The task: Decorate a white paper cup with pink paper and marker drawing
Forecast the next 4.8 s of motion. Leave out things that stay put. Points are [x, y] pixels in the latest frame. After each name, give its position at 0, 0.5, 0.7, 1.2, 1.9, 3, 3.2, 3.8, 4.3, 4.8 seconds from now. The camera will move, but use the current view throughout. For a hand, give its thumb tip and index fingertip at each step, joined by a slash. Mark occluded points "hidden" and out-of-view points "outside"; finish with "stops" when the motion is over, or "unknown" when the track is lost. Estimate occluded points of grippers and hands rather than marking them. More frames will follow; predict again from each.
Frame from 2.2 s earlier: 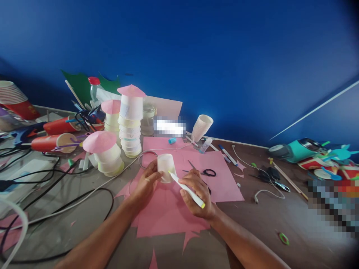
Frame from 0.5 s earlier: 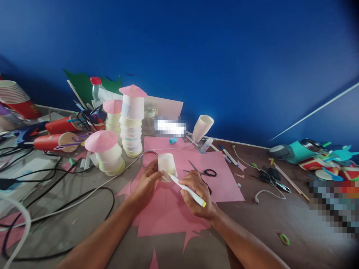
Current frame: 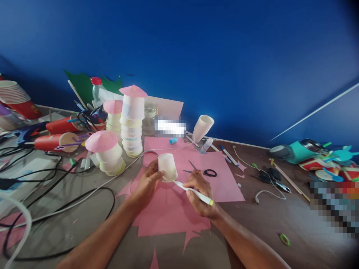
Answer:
right hand: [189, 189]/[185, 190] [185, 190]/[179, 187] [185, 190]/[180, 189] [193, 185]/[188, 179] [187, 189]/[182, 189] [184, 190]/[180, 189] [187, 187]/[182, 186] [184, 188]/[179, 187] [189, 186]/[184, 184] [187, 189]/[183, 190]

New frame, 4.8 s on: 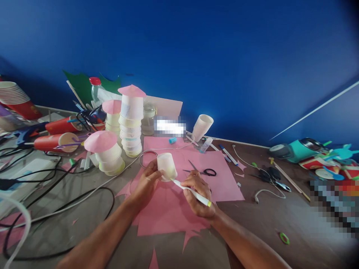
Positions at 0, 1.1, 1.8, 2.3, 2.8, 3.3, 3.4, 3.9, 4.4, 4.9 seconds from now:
white marker with yellow end: [191, 192] [192, 191] [196, 184] [195, 174] [188, 174] [188, 174] [188, 174] [197, 174] [198, 188] [197, 186]
left hand: [165, 170]/[166, 158] [165, 170]/[165, 157] [164, 171]/[165, 157] [163, 170]/[165, 158] [166, 171]/[170, 160] [164, 170]/[159, 154] [166, 172]/[160, 153] [174, 180]/[159, 154] stops
right hand: [186, 189]/[182, 189] [186, 188]/[182, 189] [192, 181]/[189, 177] [188, 175]/[187, 165] [180, 179]/[181, 164] [181, 179]/[181, 164] [181, 179]/[181, 165] [190, 176]/[189, 165] [191, 183]/[186, 183] [191, 182]/[185, 184]

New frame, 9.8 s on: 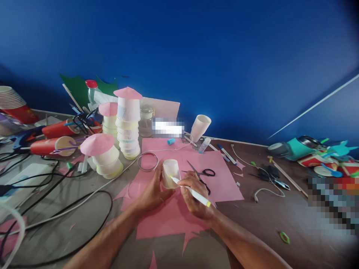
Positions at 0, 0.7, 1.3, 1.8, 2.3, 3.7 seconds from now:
white marker with yellow end: [191, 191] [189, 191] [197, 178] [195, 178] [196, 188] [198, 187]
right hand: [184, 187]/[178, 187] [181, 187]/[176, 187] [192, 179]/[188, 167] [190, 177]/[186, 168] [188, 185]/[180, 182] [192, 182]/[185, 180]

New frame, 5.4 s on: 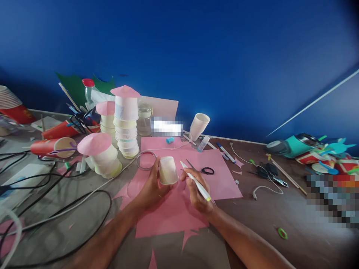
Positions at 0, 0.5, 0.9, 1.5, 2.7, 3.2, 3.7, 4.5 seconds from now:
right hand: [189, 179]/[182, 173] [186, 179]/[181, 180] [184, 180]/[179, 181] [186, 178]/[181, 179] [188, 178]/[182, 181] [184, 179]/[179, 180] [186, 179]/[181, 181] [189, 173]/[184, 175]

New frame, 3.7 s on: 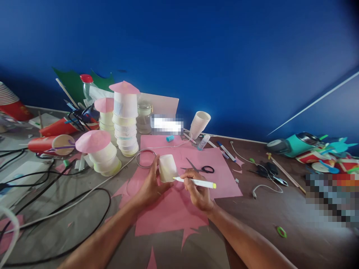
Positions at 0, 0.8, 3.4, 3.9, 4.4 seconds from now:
white marker with yellow end: [194, 182] [196, 177] [197, 176] [198, 175] [199, 173]
right hand: [186, 177]/[181, 180] [189, 172]/[184, 173] [190, 170]/[186, 175] stops

